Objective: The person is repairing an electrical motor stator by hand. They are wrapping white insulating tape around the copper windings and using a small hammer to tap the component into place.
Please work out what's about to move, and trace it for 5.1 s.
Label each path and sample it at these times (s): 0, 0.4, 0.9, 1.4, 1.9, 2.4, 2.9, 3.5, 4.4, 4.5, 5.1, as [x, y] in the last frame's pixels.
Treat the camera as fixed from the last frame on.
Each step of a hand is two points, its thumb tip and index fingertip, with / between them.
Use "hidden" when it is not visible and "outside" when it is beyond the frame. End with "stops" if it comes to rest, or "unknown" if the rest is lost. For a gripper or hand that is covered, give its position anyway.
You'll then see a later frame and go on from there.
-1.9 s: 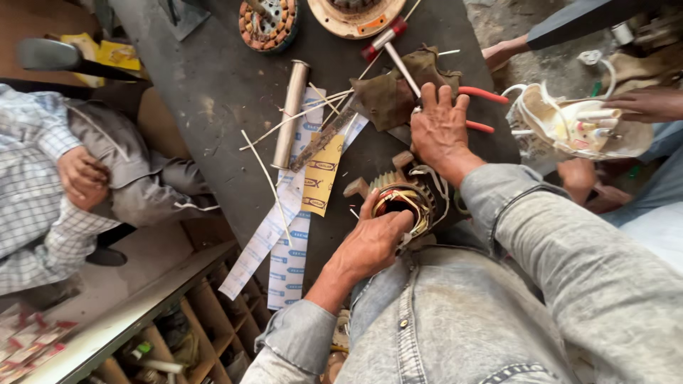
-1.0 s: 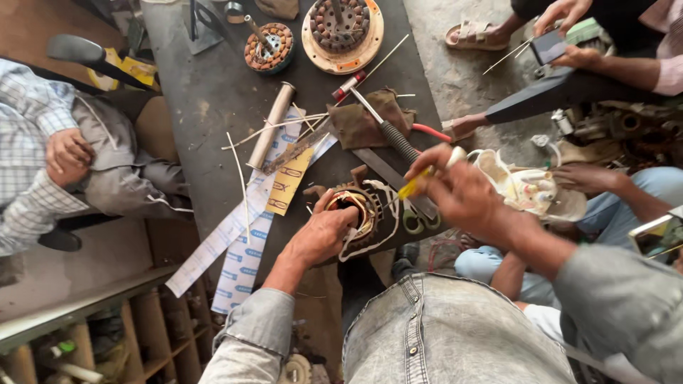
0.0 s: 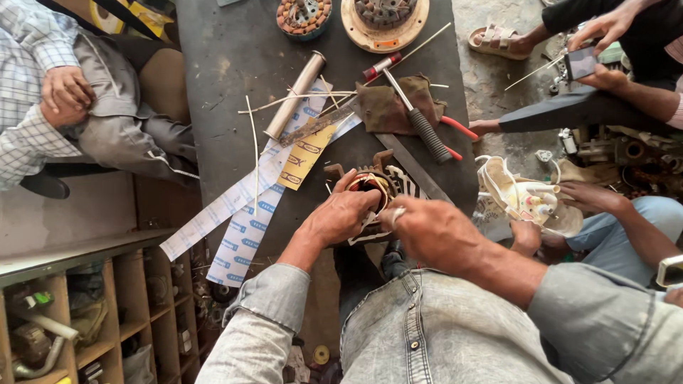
yellow-handled screwdriver: hidden hidden hidden hidden [426, 218] [403, 231] hidden hidden [395, 160] stops
white insulating tape strip: [403, 180] [403, 180] [403, 180] [403, 180] [403, 180] [403, 180] [403, 180] [403, 180] [403, 180] [403, 180] [405, 210]
right hand: [390, 221]/[389, 220] [399, 230]/[383, 223] [405, 236]/[393, 229] [394, 244]/[386, 232] [426, 224]/[419, 212] [403, 233]/[402, 226] [397, 237]/[396, 232] [394, 222]/[404, 218] [393, 243]/[381, 239] [392, 241]/[391, 238] [368, 254]/[371, 244]

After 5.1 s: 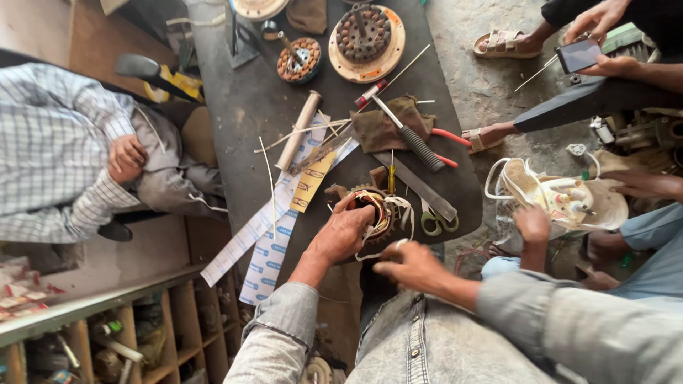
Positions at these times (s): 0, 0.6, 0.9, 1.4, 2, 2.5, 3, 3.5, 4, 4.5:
white insulating tape strip: [406, 221] [403, 226] [415, 202] [396, 198] [429, 256] [366, 204] [357, 213] [393, 215] [363, 203] [354, 199]
left hand: [364, 225]/[370, 223] [364, 223]/[366, 222] [367, 220]/[370, 218] [363, 217]/[370, 214] [361, 225]/[357, 225] [362, 224]/[357, 226] [364, 240]/[363, 239] [371, 244]/[369, 244] [368, 236]/[367, 236] [370, 249]/[375, 232]
right hand: [377, 266]/[381, 256] [421, 227]/[426, 221] [383, 242]/[385, 226] [405, 215]/[403, 219] [483, 272]/[476, 267] [359, 188]/[358, 170] [385, 238]/[371, 226] [384, 241]/[386, 234] [373, 219]/[375, 209] [373, 217]/[374, 201]

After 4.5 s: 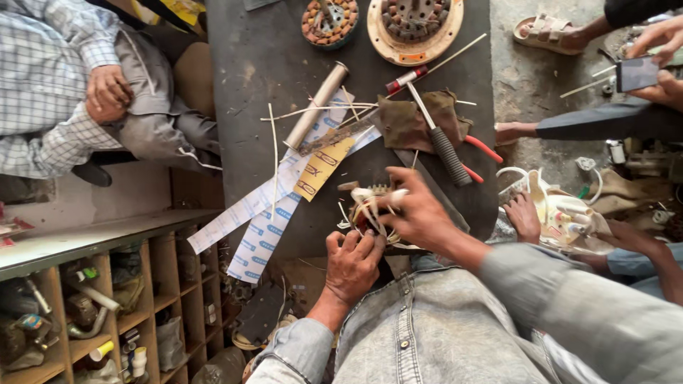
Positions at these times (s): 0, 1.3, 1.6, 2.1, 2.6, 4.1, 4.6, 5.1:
motor stator with copper windings: [371, 213] [379, 215] [384, 207] [385, 205] [382, 211] [379, 217] stops
white insulating tape strip: [370, 205] [416, 248] [408, 252] [413, 234] [408, 257] [404, 258] [404, 265] [401, 274]
left hand: [373, 251]/[381, 236] [379, 240]/[373, 212] [396, 185]/[366, 161] [392, 191]/[364, 169] [383, 196]/[351, 178] [393, 255]/[378, 234] [388, 261]/[398, 259] [392, 260]/[397, 265]
right hand: [384, 222]/[387, 203] [433, 256]/[446, 255] [421, 256]/[416, 259] [410, 230]/[424, 229] [422, 257]/[422, 261] [422, 281]/[425, 276] [405, 287]/[406, 287] [402, 298]/[412, 294]

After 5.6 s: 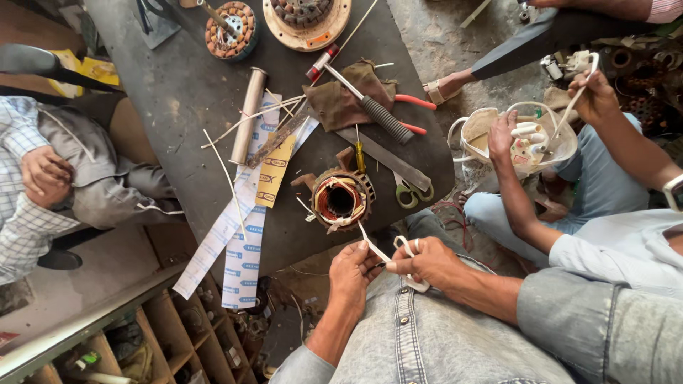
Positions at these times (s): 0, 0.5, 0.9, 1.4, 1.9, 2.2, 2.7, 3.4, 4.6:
white insulating tape strip: [382, 254] [381, 266] [369, 245] [362, 239] [359, 234] [359, 235] [355, 235] [349, 222] [342, 194]
left hand: [362, 242]/[370, 245] [360, 244]/[351, 240] [375, 258]/[363, 250] [368, 237]/[364, 224] [366, 235]/[356, 228] [363, 233]/[360, 231] [367, 242]/[368, 236] [361, 232]/[361, 223] [351, 221]/[344, 213]
right hand: [392, 266]/[397, 266] [416, 232]/[428, 258] [367, 237]/[368, 245] [374, 252]/[385, 247] [373, 250]/[382, 245] [372, 248]/[381, 246] [381, 232]/[372, 217] [375, 241]/[368, 234] [353, 206]/[346, 201]

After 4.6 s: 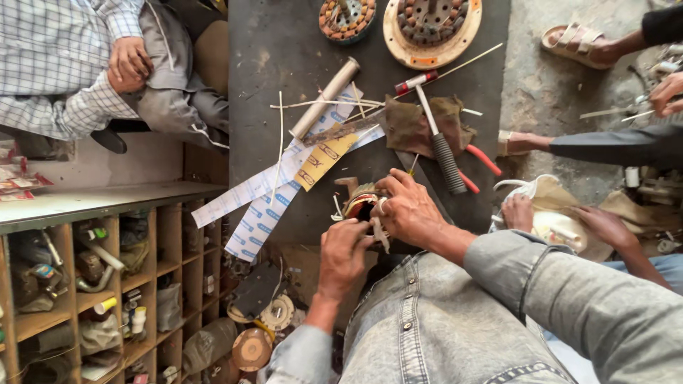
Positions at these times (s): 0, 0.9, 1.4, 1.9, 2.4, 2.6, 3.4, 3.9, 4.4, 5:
white insulating tape strip: [379, 224] [382, 247] [380, 243] [381, 244] [384, 245] [387, 246] [373, 227] [385, 234] stops
black smartphone: hidden hidden [431, 187] [430, 131] [430, 132] [422, 125] [470, 188] [490, 325] [500, 355] [464, 379]
left hand: [371, 238]/[368, 228] [383, 248]/[379, 246] [385, 250]/[383, 249] [385, 251]/[381, 249] [386, 250]/[382, 249] [388, 251]/[383, 249] [382, 259]/[390, 250] [397, 340]/[394, 310] [414, 358]/[402, 335] [427, 326]/[439, 331]
right hand: [378, 224]/[374, 216] [555, 194]/[530, 168] [466, 223]/[463, 160] [434, 137]/[446, 105] [441, 134]/[446, 110] [422, 150]/[443, 104] [438, 209]/[505, 183] [442, 317]/[527, 351] [458, 343]/[508, 352] [448, 363]/[458, 350]

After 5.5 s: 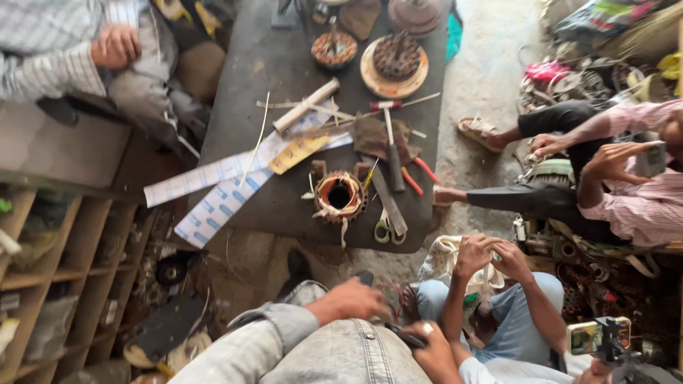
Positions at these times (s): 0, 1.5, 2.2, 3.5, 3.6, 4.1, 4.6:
white insulating tape strip: [344, 230] [359, 250] [352, 234] [348, 228] [348, 230] [355, 241] [347, 223]
left hand: [378, 316]/[395, 316] [360, 266]/[359, 265] [349, 232]/[352, 236] [349, 242]/[354, 233] [349, 244]/[354, 235] [350, 240]/[347, 226] [346, 223]/[343, 219]
right hand: [410, 344]/[409, 320] [364, 246]/[360, 252] [362, 243]/[361, 238] [365, 237]/[359, 225] [360, 240]/[353, 230] [357, 241]/[351, 229] [361, 222]/[353, 212]

